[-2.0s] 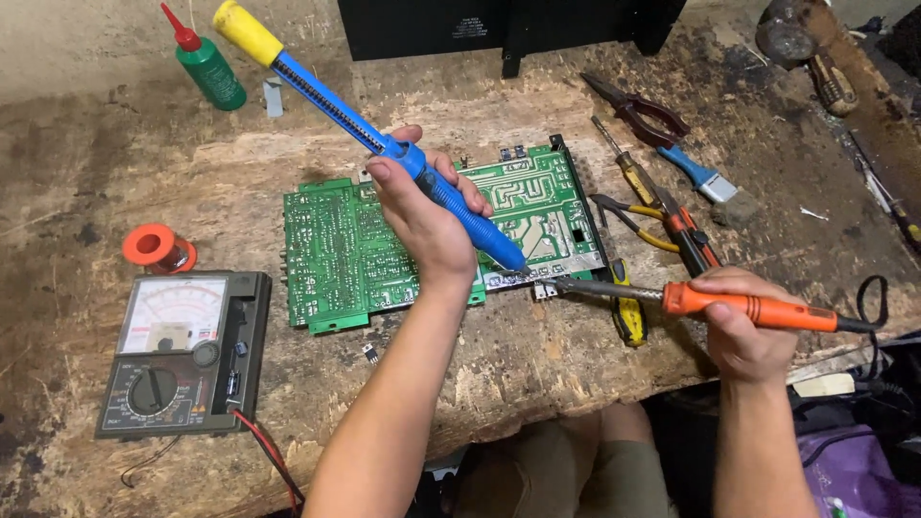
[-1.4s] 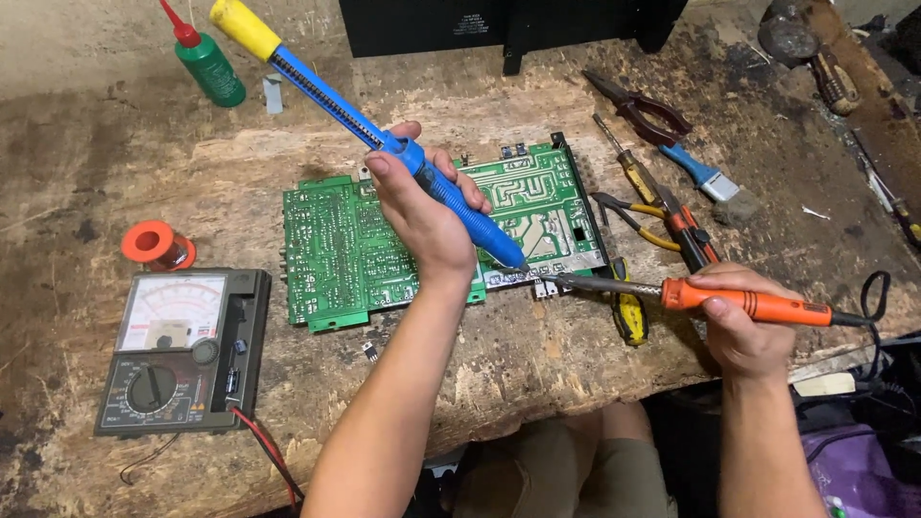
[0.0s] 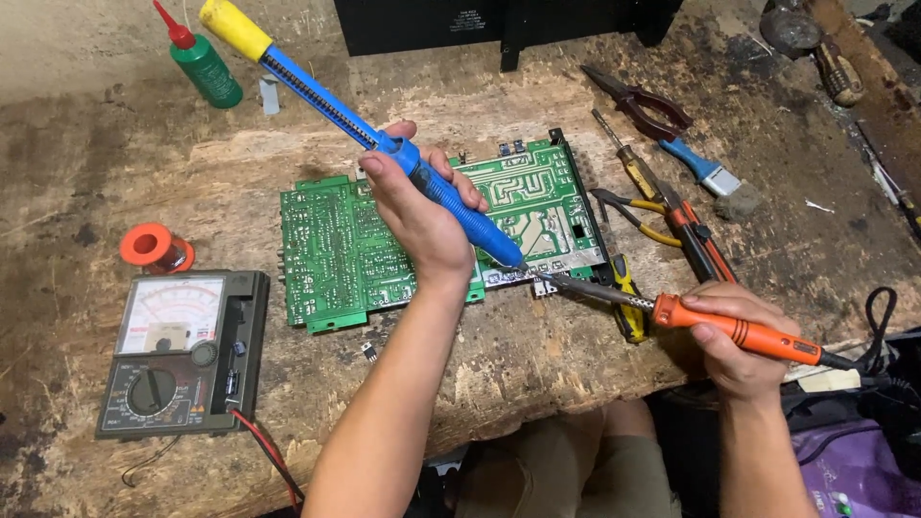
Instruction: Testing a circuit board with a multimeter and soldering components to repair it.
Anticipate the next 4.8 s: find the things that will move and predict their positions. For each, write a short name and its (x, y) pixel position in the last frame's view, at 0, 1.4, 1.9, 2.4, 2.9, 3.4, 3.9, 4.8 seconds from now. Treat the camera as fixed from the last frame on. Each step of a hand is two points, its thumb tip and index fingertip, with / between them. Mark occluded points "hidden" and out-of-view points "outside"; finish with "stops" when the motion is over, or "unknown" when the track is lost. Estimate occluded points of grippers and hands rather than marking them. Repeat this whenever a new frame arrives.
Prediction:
blue and yellow desoldering pump: (391, 150) (396, 195) outside (652, 502) (432, 85) (417, 113) (433, 115) (435, 117)
orange soldering iron: (686, 315) (811, 297) (810, 415) (716, 404) (618, 388) (609, 387) (600, 387) (599, 389)
left hand: (365, 164)/(415, 131) (460, 252)/(462, 212) outside/(619, 502) outside/(628, 480) (423, 83)/(445, 61) (392, 118)/(423, 91) (404, 119)/(435, 94) (405, 121)/(437, 94)
right hand: (696, 325)/(695, 302) (861, 341)/(837, 297) (860, 491)/(822, 425) (737, 478)/(729, 416) (637, 424)/(634, 385) (614, 421)/(616, 387) (598, 423)/(600, 393) (601, 423)/(605, 389)

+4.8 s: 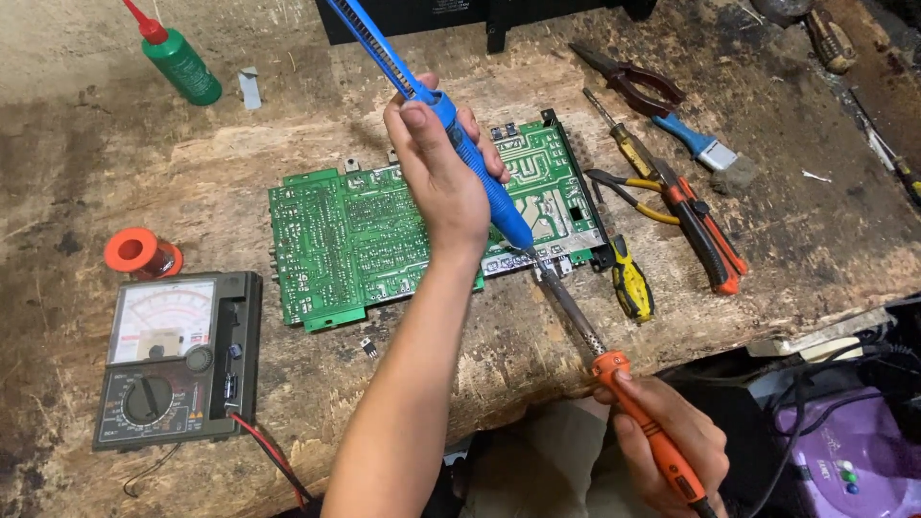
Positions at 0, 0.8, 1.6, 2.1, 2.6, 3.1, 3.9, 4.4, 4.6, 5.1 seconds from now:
blue and yellow desoldering pump: (433, 108) (430, 106) (756, 170) (750, 128) stops
orange soldering iron: (619, 380) (642, 403) (906, 270) (894, 182) (711, 261) (777, 218) outside outside outside outside
orange and black utility knife: (701, 227) (701, 227) (701, 227) (701, 227) (701, 227) (701, 227) (701, 227) (701, 227) (701, 227) (729, 237)
small transistor: (538, 273) (538, 273) (538, 273) (541, 279) (547, 282) (455, 363) hidden hidden hidden (437, 360)
left hand: (409, 113)/(438, 84) (414, 109)/(451, 92) (583, 319)/(571, 302) (554, 292)/(560, 292) (551, 294)/(562, 301) (441, 384)/(444, 371) (446, 380)/(450, 349) unknown
right hand: (623, 414)/(625, 380) (652, 445)/(654, 396) (830, 297)/(869, 273) (908, 207)/(902, 163) (739, 255)/(716, 237) (820, 242)/(786, 207) outside outside outside (695, 238)/(700, 186)

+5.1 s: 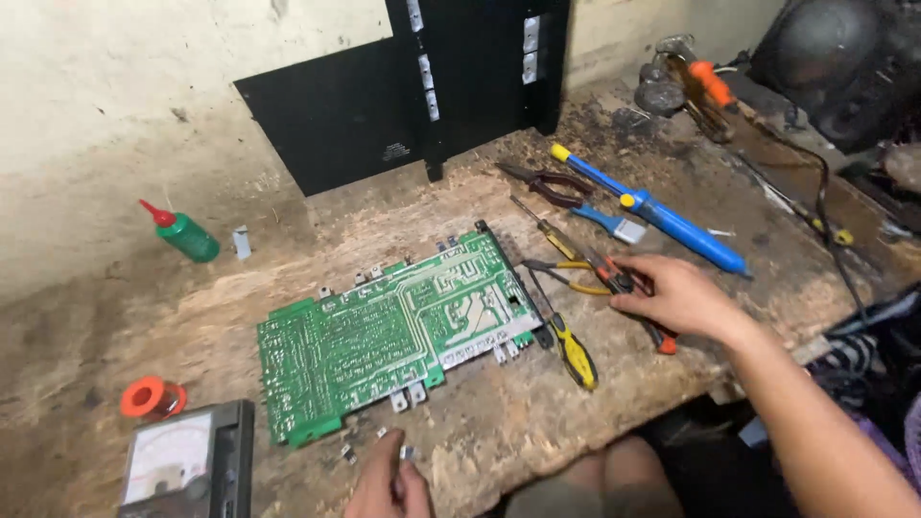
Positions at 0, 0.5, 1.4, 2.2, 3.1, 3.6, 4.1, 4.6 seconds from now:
orange and black utility knife: (635, 299) (669, 410) (479, 335) (457, 331) (456, 328) (456, 289) (457, 283) (485, 274)
small transistor: (407, 452) (417, 410) (440, 315) (439, 316) (431, 315) (408, 296) (400, 295) (413, 299)
left hand: (406, 468)/(401, 431) (452, 450)/(453, 426) (437, 326)/(434, 313) (442, 323)/(410, 312) (434, 323)/(406, 319) (408, 312)/(402, 294) (404, 306)/(399, 292) (413, 313)/(412, 296)
right hand: (613, 304)/(610, 259) (659, 401)/(656, 378) (468, 329)/(474, 298) (456, 315)/(454, 304) (459, 316)/(454, 307) (450, 276)/(437, 262) (421, 282)/(418, 281) (447, 266)/(447, 264)

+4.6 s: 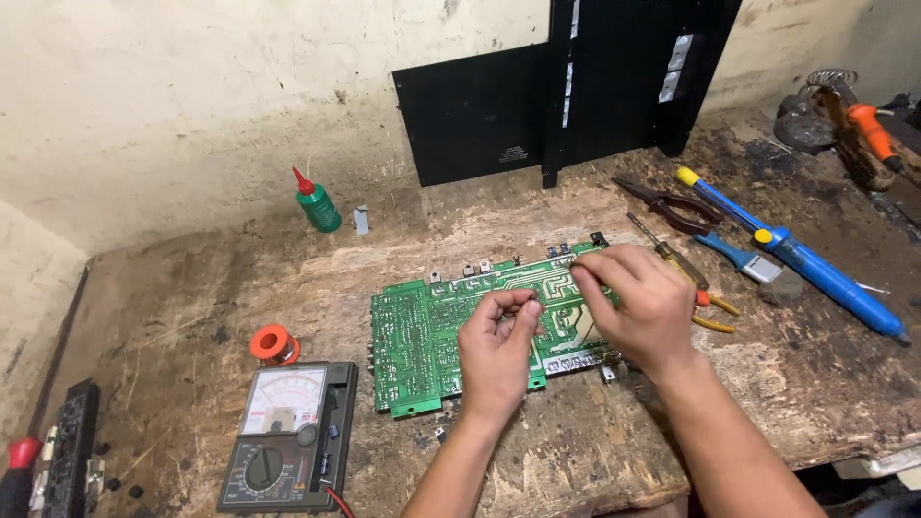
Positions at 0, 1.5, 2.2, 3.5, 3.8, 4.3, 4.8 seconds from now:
orange and black utility knife: (633, 281) (606, 301) stops
small transistor: (535, 295) (545, 297) (556, 305) (529, 295) stops
left hand: (534, 308)/(534, 293) (543, 306)/(541, 293) (553, 314)/(554, 304) (527, 305)/(528, 292) stops
right hand: (577, 268)/(577, 266) (558, 290)/(552, 290) (560, 301)/(574, 316) (542, 294)/(540, 293) (542, 296)/(540, 295) (546, 287)/(545, 286) (540, 293)/(538, 293)

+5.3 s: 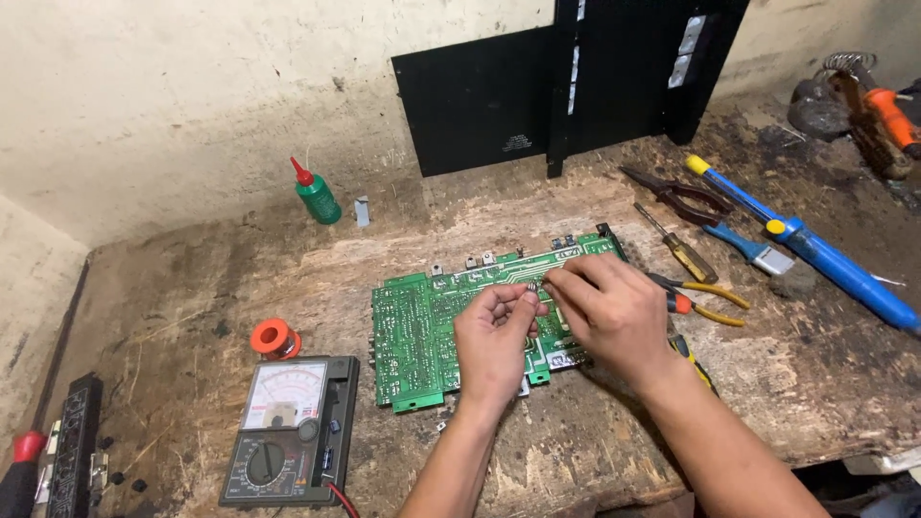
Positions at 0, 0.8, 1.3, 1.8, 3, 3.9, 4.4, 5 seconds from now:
orange and black utility knife: (619, 291) (630, 289) (616, 290) (612, 290) (633, 288) (736, 211) (738, 239) (739, 273)
dark red needle-nose pliers: (675, 194) (675, 194) (675, 194) (675, 194) (675, 194) (675, 194) (680, 191) (711, 166)
small transistor: (532, 288) (533, 283) (537, 287) (540, 288) (538, 287) (537, 285) (542, 283) (503, 240)
left hand: (531, 299)/(531, 287) (531, 291)/(531, 277) (536, 294)/(539, 280) (528, 297)/(537, 284) (530, 293)/(540, 281) (538, 297)/(533, 276) (543, 293)/(533, 276) (506, 250)/(495, 240)
right hand: (551, 281)/(549, 282) (576, 280)/(573, 279) (553, 284)/(548, 284) (551, 285)/(545, 281) (570, 272)/(564, 263) (744, 212)/(744, 206) (676, 211)/(688, 198) (674, 186)/(651, 181)

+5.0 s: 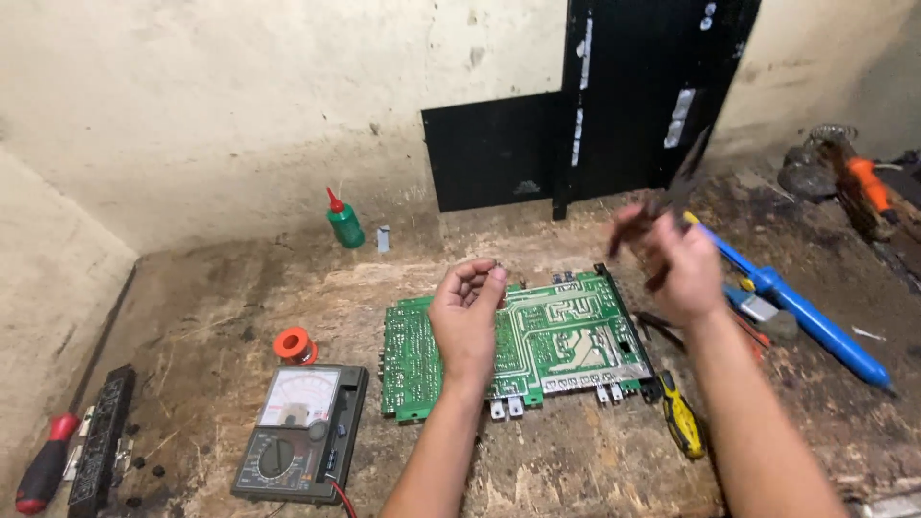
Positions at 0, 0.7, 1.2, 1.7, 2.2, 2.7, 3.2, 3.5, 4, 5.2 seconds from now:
dark red needle-nose pliers: (665, 209) (552, 271) (546, 276) (547, 285) (551, 285) (548, 286) (554, 291) (562, 286) (556, 293) (552, 295)
right hand: (646, 226)/(628, 221) (558, 300)/(568, 294) (554, 304)/(568, 298) (546, 305)/(556, 310) (553, 305)/(560, 311) (551, 308)/(563, 316) (555, 311)/(565, 316) (561, 309)/(573, 307) (555, 315)/(568, 314) (555, 319)/(564, 322)

